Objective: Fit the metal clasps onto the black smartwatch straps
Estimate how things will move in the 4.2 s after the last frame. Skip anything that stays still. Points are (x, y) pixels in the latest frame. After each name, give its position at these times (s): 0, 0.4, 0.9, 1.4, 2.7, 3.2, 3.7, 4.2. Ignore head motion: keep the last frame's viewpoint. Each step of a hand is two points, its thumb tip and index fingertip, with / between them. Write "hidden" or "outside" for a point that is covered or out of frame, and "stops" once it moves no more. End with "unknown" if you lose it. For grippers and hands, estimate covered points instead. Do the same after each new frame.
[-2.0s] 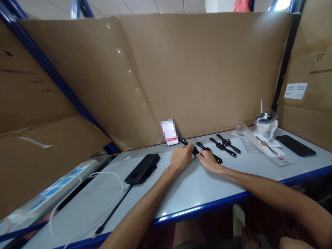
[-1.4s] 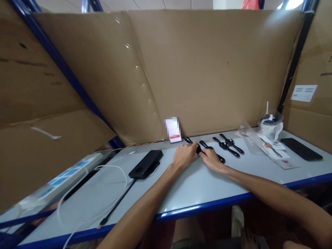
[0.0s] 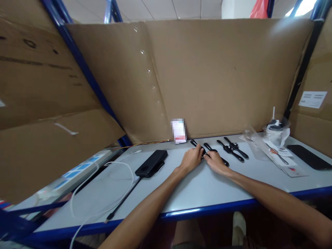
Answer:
black smartwatch with strap: (202, 151) (206, 146) (217, 141) (214, 147) stops
black smartwatch with strap: (228, 149) (228, 149) (225, 147) (221, 144) (203, 149) (204, 150) (202, 151) (205, 144)
left hand: (202, 150)/(201, 151) (196, 148)/(198, 148) (193, 153)/(194, 153) (189, 153)/(191, 153) (204, 151)/(201, 146) (202, 152)/(199, 152) (201, 150)/(198, 152) (202, 148)/(201, 149)
right hand: (205, 156)/(204, 160) (208, 151)/(206, 156) (219, 145)/(220, 148) (221, 147)/(223, 149) (209, 152)/(209, 157) (208, 154)/(208, 159) (207, 154)/(206, 160) (209, 149)/(208, 154)

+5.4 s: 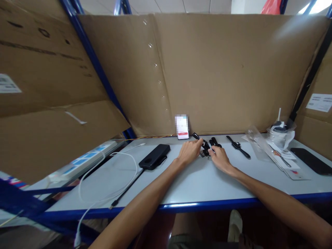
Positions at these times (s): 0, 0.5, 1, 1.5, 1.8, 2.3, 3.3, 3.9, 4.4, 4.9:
black smartwatch with strap: (205, 145) (204, 148) (205, 145) (205, 146) (207, 145) (207, 144) (207, 144) (226, 142) (226, 147) (226, 147)
right hand: (210, 150)/(209, 154) (208, 151)/(208, 156) (210, 150)/(209, 154) (210, 150)/(209, 155) (211, 150)/(209, 154) (211, 150)/(209, 154) (212, 150)/(212, 150) (230, 145)/(230, 148) (239, 148)/(242, 146) (237, 143)/(239, 146)

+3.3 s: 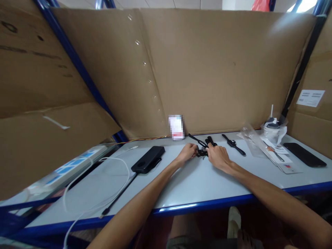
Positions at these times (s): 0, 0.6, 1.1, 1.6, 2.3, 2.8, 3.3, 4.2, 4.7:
black smartwatch with strap: (202, 144) (222, 141) (221, 145) stops
black smartwatch with strap: (232, 143) (232, 143) (228, 143) (228, 138) (192, 146) (199, 145) (201, 141) (199, 146) (196, 144)
left hand: (198, 146)/(195, 151) (196, 149)/(193, 151) (192, 144)/(191, 146) (194, 142)/(194, 144) (201, 145)/(200, 147) (200, 143)/(200, 149) (203, 147)/(203, 148) (201, 144)/(199, 149) (202, 146)/(201, 147)
right hand: (208, 149)/(208, 149) (226, 143)/(226, 146) (235, 146)/(238, 144) (232, 141)/(235, 144) (205, 150)/(205, 157) (205, 150)/(204, 156) (207, 148)/(205, 150) (205, 151)/(205, 155) (207, 149)/(206, 154)

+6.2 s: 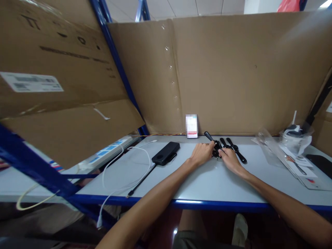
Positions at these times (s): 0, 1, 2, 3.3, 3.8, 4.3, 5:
black smartwatch with strap: (226, 145) (226, 145) (226, 145) (226, 145) (237, 146) (243, 144) (243, 144)
black smartwatch with strap: (222, 146) (222, 146) (222, 146) (222, 146) (233, 148) stops
black smartwatch with strap: (235, 148) (235, 148) (235, 148) (235, 148) (241, 144) (246, 145) (246, 145)
black smartwatch with strap: (216, 145) (216, 146) (216, 143) (229, 147) (239, 144) (243, 145) (249, 146)
left hand: (213, 148)/(213, 147) (215, 146)/(213, 147) (217, 147)/(214, 151) (213, 154)/(215, 155) (213, 153)/(216, 154) (214, 154)/(216, 154) (214, 149)/(215, 149)
right hand: (220, 150)/(218, 157) (219, 151)/(220, 158) (221, 150)/(220, 155) (227, 152)/(227, 155) (238, 155)/(238, 156) unknown

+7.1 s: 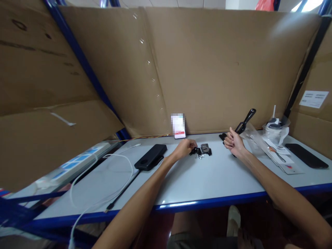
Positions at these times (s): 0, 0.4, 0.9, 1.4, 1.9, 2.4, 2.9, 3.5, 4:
black smartwatch with strap: (241, 128) (229, 129) (218, 137) (215, 139) stops
left hand: (192, 148)/(197, 148) (193, 146)/(198, 144) (185, 147)/(190, 146) (191, 155)/(192, 153) (191, 146)/(189, 150) (193, 156)/(193, 155) (191, 155)/(192, 155) (190, 150)/(193, 149) (203, 149)/(201, 146)
right hand: (230, 125)/(234, 138) (219, 134)/(225, 141) (214, 142)/(221, 147) (211, 145)/(219, 149) stops

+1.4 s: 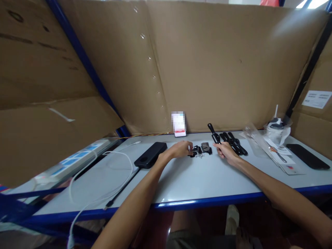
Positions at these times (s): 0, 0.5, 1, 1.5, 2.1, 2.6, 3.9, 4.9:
black smartwatch with strap: (216, 138) (215, 138) (215, 138) (215, 138) (215, 138) (214, 138) (210, 138) (204, 144)
left hand: (191, 154)/(192, 152) (191, 145)/(189, 148) (193, 155)/(193, 154) (191, 153)/(192, 154) (190, 149)/(194, 148) (203, 148)/(202, 145) (207, 142)/(203, 142) (209, 139)/(205, 147)
right hand: (212, 144)/(219, 148) (212, 145)/(219, 149) (211, 145)/(219, 149) (212, 145)/(219, 149) (211, 146)/(219, 149) (212, 146)/(218, 149) (210, 140)/(215, 150) (206, 144)/(208, 155)

